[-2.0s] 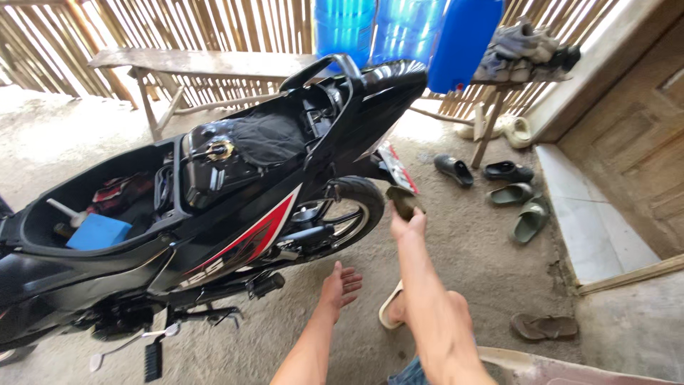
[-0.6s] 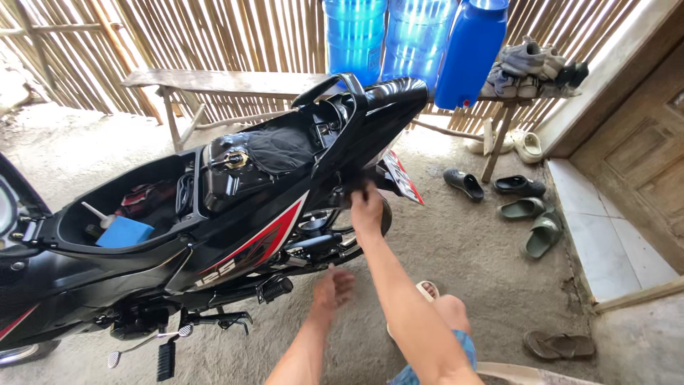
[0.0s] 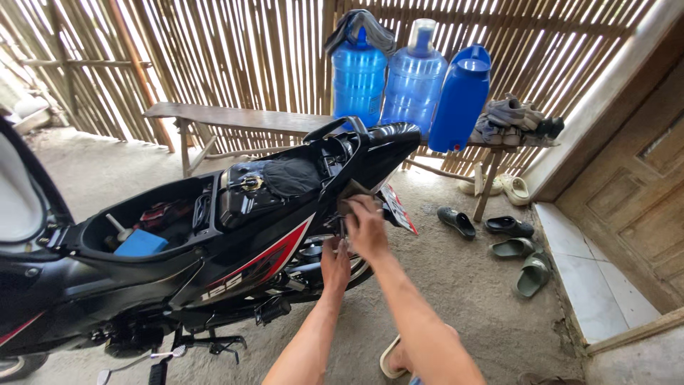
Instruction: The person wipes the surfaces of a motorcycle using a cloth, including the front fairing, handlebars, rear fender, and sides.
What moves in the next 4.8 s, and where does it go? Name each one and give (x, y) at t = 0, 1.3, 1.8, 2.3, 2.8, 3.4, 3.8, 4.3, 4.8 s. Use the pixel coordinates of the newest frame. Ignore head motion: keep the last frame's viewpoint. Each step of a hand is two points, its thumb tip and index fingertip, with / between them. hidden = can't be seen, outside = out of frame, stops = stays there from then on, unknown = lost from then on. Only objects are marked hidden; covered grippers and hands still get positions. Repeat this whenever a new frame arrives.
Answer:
olive-brown wiping cloth: (353, 196) (400, 175) (326, 212) (309, 225) (337, 216) (339, 228) (381, 189) (382, 193) (388, 208)
bunch of keys: (340, 228) hidden hidden (309, 318) (306, 321) (315, 301) (327, 305) (341, 291) (338, 294)
left hand: (343, 243)/(340, 239) (347, 203)/(342, 215) (328, 284)/(320, 291) (308, 309)/(311, 318) (302, 312)/(306, 326) (315, 298)/(318, 309) (322, 298)/(325, 311) (336, 291)/(338, 304) (333, 292)/(334, 304)
right hand: (355, 212)/(354, 200) (390, 187)/(404, 182) (321, 232)/(326, 209) (312, 237)/(314, 221) (340, 212)/(335, 209) (354, 234)/(357, 214) (379, 194)/(380, 174) (387, 201)/(386, 187) (403, 208)/(398, 196)

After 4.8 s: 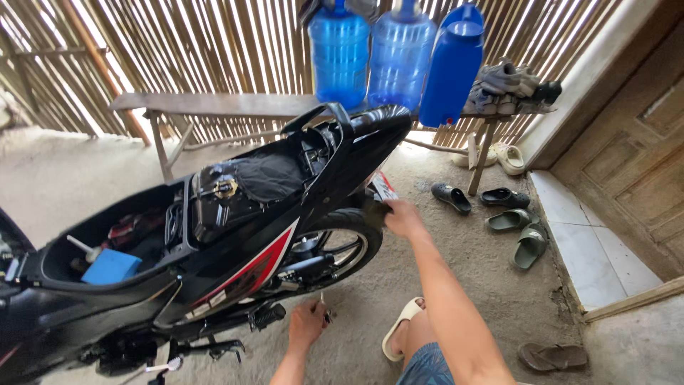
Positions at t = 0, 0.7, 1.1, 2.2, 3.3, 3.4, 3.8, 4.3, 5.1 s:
olive-brown wiping cloth: (375, 211) (371, 203) (268, 238) outside outside outside outside outside outside
bunch of keys: (325, 311) (306, 326) outside outside outside outside outside outside outside
left hand: (323, 303)/(324, 315) (303, 320)/(308, 329) outside outside outside outside outside outside outside
right hand: (391, 210)/(385, 197) (368, 216)/(387, 209) (266, 257)/(266, 241) outside outside outside outside outside outside

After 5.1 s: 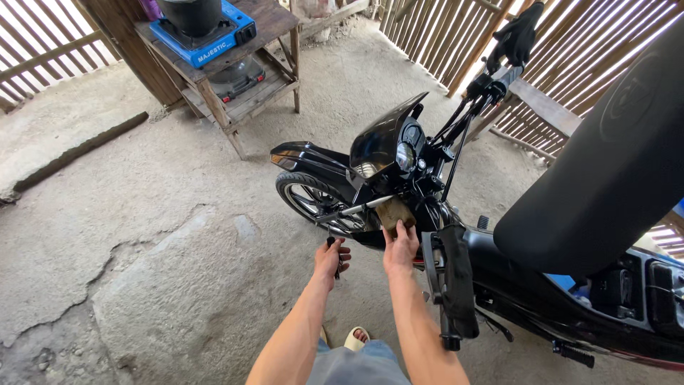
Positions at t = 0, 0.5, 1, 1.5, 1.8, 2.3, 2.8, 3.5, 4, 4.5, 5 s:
olive-brown wiping cloth: (393, 215) (384, 182) (362, 181) (353, 157) (353, 153) (387, 174) (375, 156) (364, 132) (365, 138) (380, 189) (363, 146)
bunch of keys: (332, 246) (313, 200) (300, 184) (289, 169) (300, 152) (312, 133) (317, 113) (332, 102) (325, 105) (327, 96) (320, 102)
left hand: (338, 239)/(344, 239) (318, 198)/(324, 203) (305, 182)/(312, 187) (294, 168)/(300, 171) (306, 153)/(311, 159) (315, 135)/(319, 143) (322, 115)/(325, 122) (334, 105)/(335, 112) (327, 108)/(325, 114) (327, 99)/(327, 107) (322, 105)/(321, 112)
right hand: (400, 220)/(402, 211) (375, 183)/(386, 178) (360, 179)/(373, 185) (356, 158)/(361, 159) (362, 155)/(364, 155) (393, 182)/(397, 179) (379, 164)/(383, 159) (350, 133)/(360, 129) (356, 138)/(367, 148) (372, 190)/(376, 195) (360, 146)/(362, 151)

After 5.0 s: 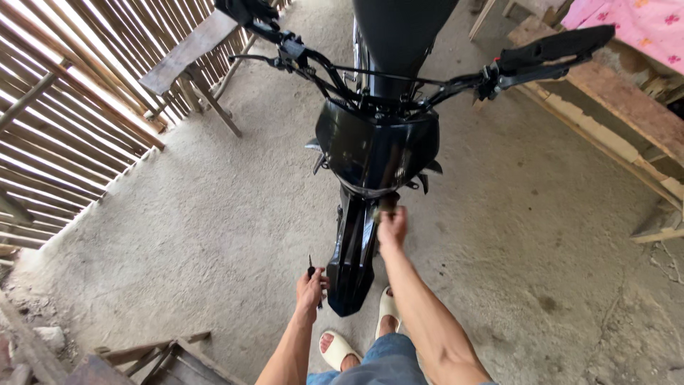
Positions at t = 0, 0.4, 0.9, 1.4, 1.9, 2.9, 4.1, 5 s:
olive-brown wiping cloth: (387, 205) (359, 231) (357, 214) (362, 305) (410, 210) (332, 231) (342, 180) (372, 196)
bunch of keys: (312, 273) (318, 285) (320, 306) (319, 311) (323, 310) (328, 320) (299, 246) (302, 206)
left hand: (319, 269)/(325, 270) (325, 283)/(330, 284) (324, 303)/(330, 303) (325, 307)/(332, 307) (328, 307)/(334, 309) (334, 314)/(337, 311) (304, 243)/(309, 243) (306, 207)/(313, 210)
right hand: (389, 207)/(392, 206) (357, 252)/(352, 240) (360, 231)/(359, 206) (365, 325)/(368, 311) (419, 210)/(426, 205) (345, 257)/(333, 240) (341, 202)/(343, 192) (371, 194)/(371, 193)

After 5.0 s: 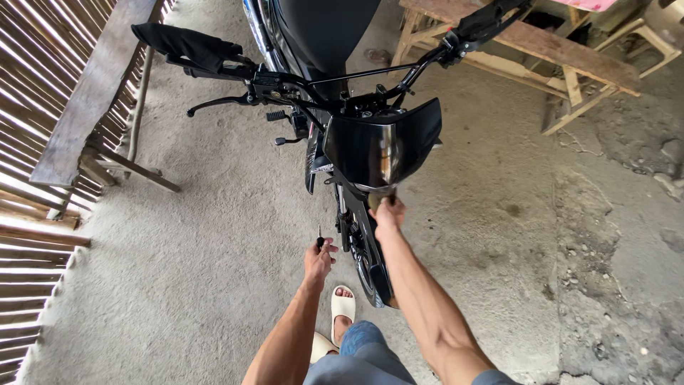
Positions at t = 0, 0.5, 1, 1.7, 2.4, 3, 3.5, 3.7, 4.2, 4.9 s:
olive-brown wiping cloth: (381, 198) (350, 207) (342, 186) (281, 188) (353, 189) (322, 127) (346, 129) (426, 133) (409, 166) (437, 159)
bunch of keys: (321, 243) (314, 234) (296, 228) (277, 213) (286, 209) (301, 214) (307, 213) (305, 214) (302, 221) (314, 215)
left hand: (326, 241)/(332, 241) (320, 231)/(325, 232) (304, 226)/(309, 228) (283, 211)/(289, 216) (293, 209)/(297, 214) (308, 215)/(309, 221) (314, 216)/(319, 222) (313, 214)/(319, 218) (310, 221)/(316, 224) (321, 215)/(327, 219)
right hand: (379, 197)/(378, 196) (363, 206)/(356, 201) (349, 189)/(349, 184) (297, 185)/(304, 177) (367, 182)/(367, 177) (318, 134)/(327, 130) (341, 143)/(350, 138) (407, 145)/(417, 140) (403, 175)/(410, 174) (433, 161)/(433, 157)

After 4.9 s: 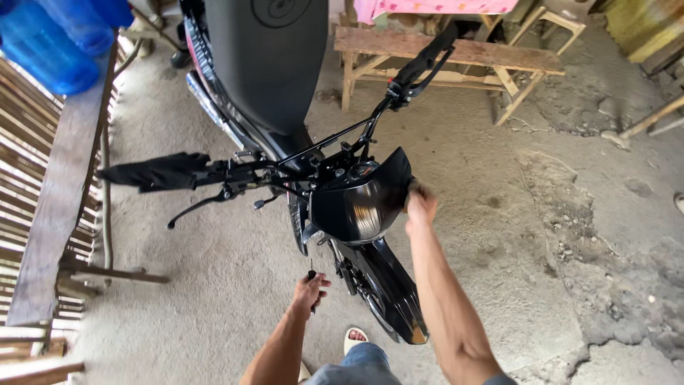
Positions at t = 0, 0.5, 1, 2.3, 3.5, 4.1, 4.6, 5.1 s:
olive-brown wiping cloth: (414, 191) hidden hidden (240, 163) (190, 196) (191, 199) (281, 200) (254, 199)
bunch of keys: (312, 277) (292, 279) (268, 249) (252, 231) (233, 246) (222, 251) (221, 256) (227, 242)
left hand: (319, 275)/(325, 277) (300, 270)/(305, 271) (275, 247)/(283, 247) (253, 221)/(262, 221) (233, 234)/(244, 235) (224, 242)/(234, 239) (221, 247)/(231, 246) (231, 228)/(239, 230)
right hand: (411, 195)/(409, 191) (366, 143)/(366, 139) (356, 159)/(355, 157) (253, 183)/(251, 168) (195, 220)/(182, 202) (200, 223)/(186, 200) (287, 211)/(291, 202) (253, 203)/(263, 198)

